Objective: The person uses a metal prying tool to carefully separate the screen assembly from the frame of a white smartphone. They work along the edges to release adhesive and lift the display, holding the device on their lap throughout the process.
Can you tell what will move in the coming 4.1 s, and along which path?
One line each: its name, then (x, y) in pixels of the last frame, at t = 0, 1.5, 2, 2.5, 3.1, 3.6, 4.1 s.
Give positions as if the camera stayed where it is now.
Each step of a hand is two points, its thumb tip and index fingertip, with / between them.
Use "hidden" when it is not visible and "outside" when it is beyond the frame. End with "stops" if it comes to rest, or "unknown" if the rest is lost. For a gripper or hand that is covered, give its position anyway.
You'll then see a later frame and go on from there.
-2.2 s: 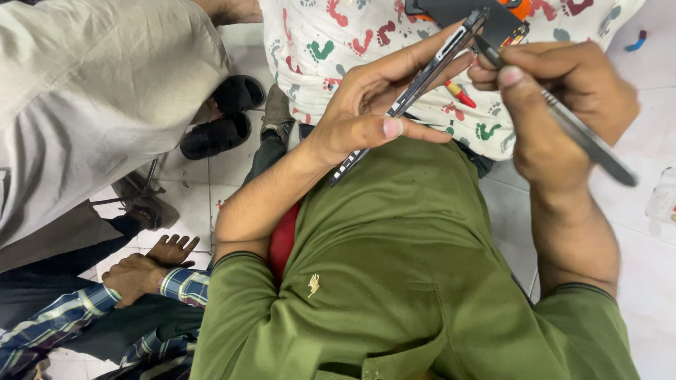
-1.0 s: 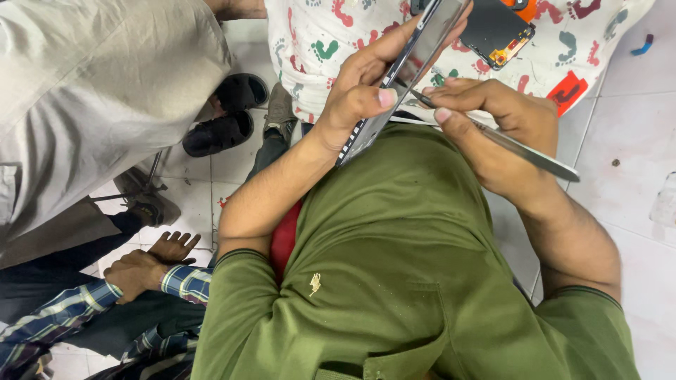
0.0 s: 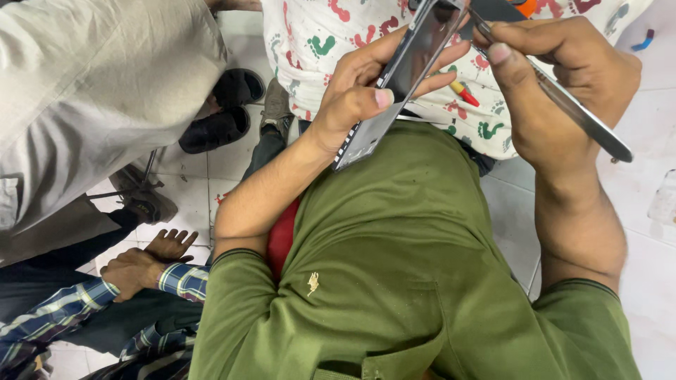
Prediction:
silver and black smartphone frame: (400, 80) (393, 108) (378, 89) (356, 97) (372, 157) (397, 182) (403, 192)
metal scalpel-like prying tool: (549, 85) (522, 136) (473, 192) (459, 191) (506, 223) (512, 240) (500, 235)
left hand: (387, 99)/(440, 21) (333, 134)/(441, 81) (345, 135)/(404, 41) (331, 139)/(379, 33) (290, 147)/(390, 69) (329, 148)/(434, 117) (323, 146)/(443, 130)
right hand: (508, 55)/(504, 48) (487, 95)/(502, 92) (434, 162)/(434, 135) (422, 164)/(420, 137) (454, 196)/(465, 181) (462, 209)/(487, 188) (460, 185)/(476, 174)

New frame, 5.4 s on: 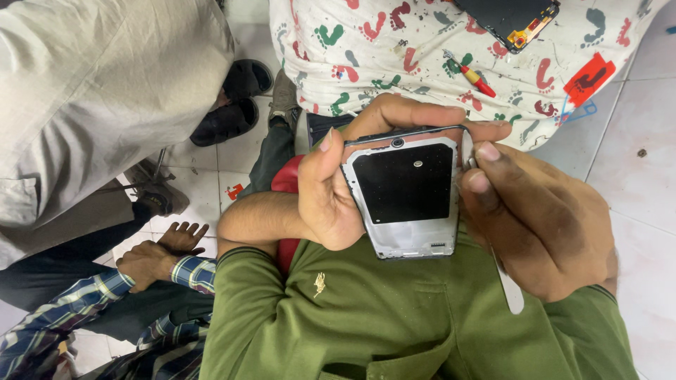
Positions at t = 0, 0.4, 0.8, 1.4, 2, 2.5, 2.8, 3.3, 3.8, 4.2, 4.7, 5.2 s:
silver and black smartphone frame: (406, 194) (405, 192) (391, 208) (393, 211) (391, 211) (394, 215) (397, 213) (393, 201) (384, 184) (380, 170) (376, 163) (369, 159)
metal scalpel-like prying tool: (490, 224) (516, 227) (540, 254) (508, 237) (499, 228) (568, 218) (570, 230) (529, 202) (473, 170) (446, 143) (442, 142) (464, 136)
left hand: (329, 129)/(446, 131) (352, 117)/(454, 130) (393, 114)/(469, 169) (375, 102)/(465, 165) (371, 108)/(444, 172) (387, 98)/(473, 197) (389, 89)/(474, 188) (386, 75)/(472, 138) (421, 77)/(443, 173) (405, 49)/(436, 143) (393, 45)/(436, 128) (381, 35)/(461, 106)
right hand: (475, 189)/(472, 179) (481, 164)/(472, 169) (502, 203)/(483, 198) (460, 203)/(453, 182) (446, 214)/(435, 181) (499, 196)/(462, 178) (500, 193)/(449, 174) (453, 175)/(445, 130) (479, 136)/(451, 116) (467, 115)/(456, 105) (445, 97)/(458, 109) (428, 116)/(446, 97)

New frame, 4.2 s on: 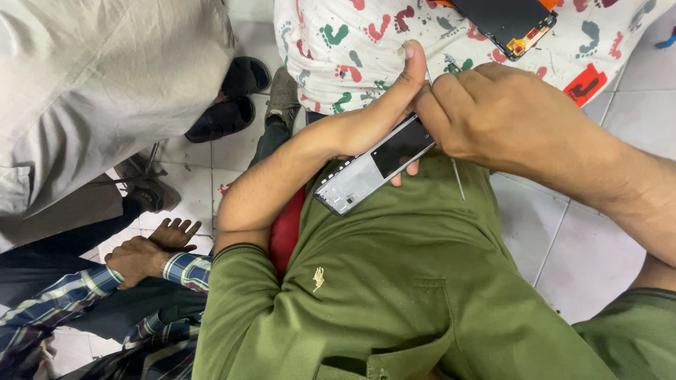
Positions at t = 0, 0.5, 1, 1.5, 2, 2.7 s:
silver and black smartphone frame: (380, 163) (376, 154) (369, 150) (369, 155) (361, 144) (378, 13)
metal scalpel-like prying tool: (446, 135) (442, 133) (463, 127) (460, 119) (454, 116) (579, 50)
left hand: (406, 39)/(435, 137) (394, 34)/(435, 122) (383, 22)/(460, 100) (391, 39)/(439, 109) (367, 9)/(439, 73) outside
right hand: (467, 108)/(455, 97) (445, 88)/(458, 99) (428, 107)/(446, 87) (431, 114)/(427, 83) (424, 69)/(438, 51) (501, 1)/outside

